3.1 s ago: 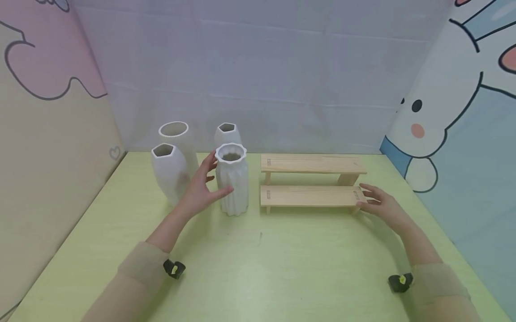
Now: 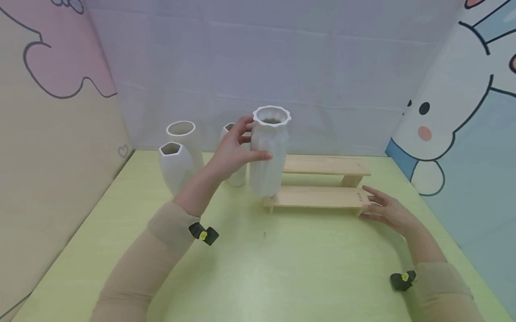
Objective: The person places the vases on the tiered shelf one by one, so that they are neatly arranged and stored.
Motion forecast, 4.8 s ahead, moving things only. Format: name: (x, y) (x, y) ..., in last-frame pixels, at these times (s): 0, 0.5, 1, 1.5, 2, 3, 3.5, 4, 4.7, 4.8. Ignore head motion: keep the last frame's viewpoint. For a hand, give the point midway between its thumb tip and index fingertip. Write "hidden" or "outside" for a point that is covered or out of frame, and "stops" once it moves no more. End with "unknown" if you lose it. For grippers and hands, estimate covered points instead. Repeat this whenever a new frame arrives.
white ribbed vase with scalloped rim: (268, 154) (292, 145) (313, 145) (332, 150) (347, 159) (357, 170) stops
left hand: (264, 136) (290, 127) (313, 128) (331, 133) (348, 142) (359, 154) (356, 154) (335, 152) (281, 148) (272, 147)

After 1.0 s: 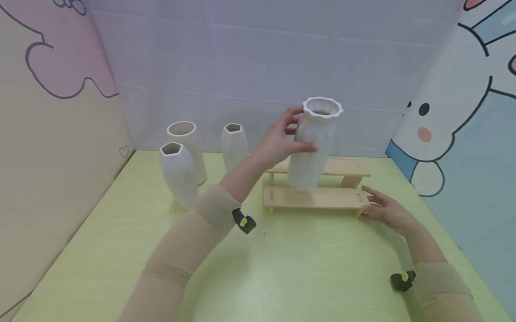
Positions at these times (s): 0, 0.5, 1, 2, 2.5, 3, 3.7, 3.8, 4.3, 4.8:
white ribbed vase with scalloped rim: (313, 146) (332, 150) (347, 159) (357, 171) stops
left hand: (312, 128) (331, 133) (348, 142) (359, 155) (356, 154) (335, 152) (281, 148) (272, 147) (224, 147) (182, 143)

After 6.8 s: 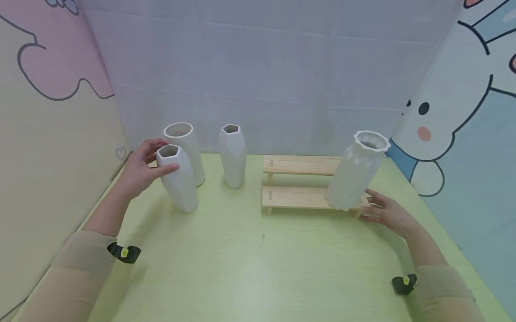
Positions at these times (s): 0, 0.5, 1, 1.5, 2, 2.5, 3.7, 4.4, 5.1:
white faceted vase with pentagonal mouth: (178, 178) (182, 174) (189, 166) (203, 158) (225, 151) (246, 145) (294, 161) (300, 167) (300, 168)
left hand: (171, 155) (176, 148) (183, 138) (198, 128) (219, 118) (246, 113) (298, 131) (307, 140) (305, 141)

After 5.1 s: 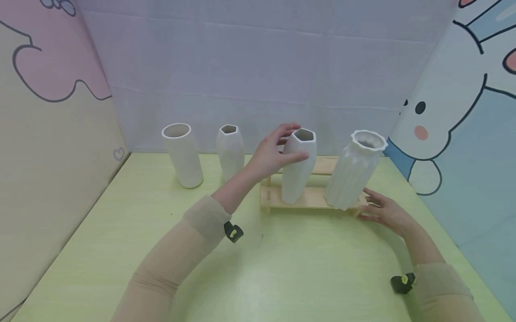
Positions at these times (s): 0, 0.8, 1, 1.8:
left hand: (302, 140) (265, 133) (255, 131) (226, 131)

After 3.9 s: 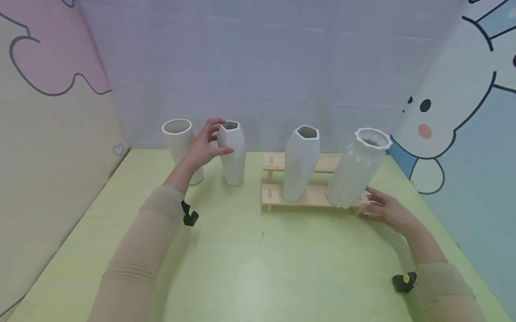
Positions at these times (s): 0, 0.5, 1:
left hand: (227, 136) (229, 134) (231, 123)

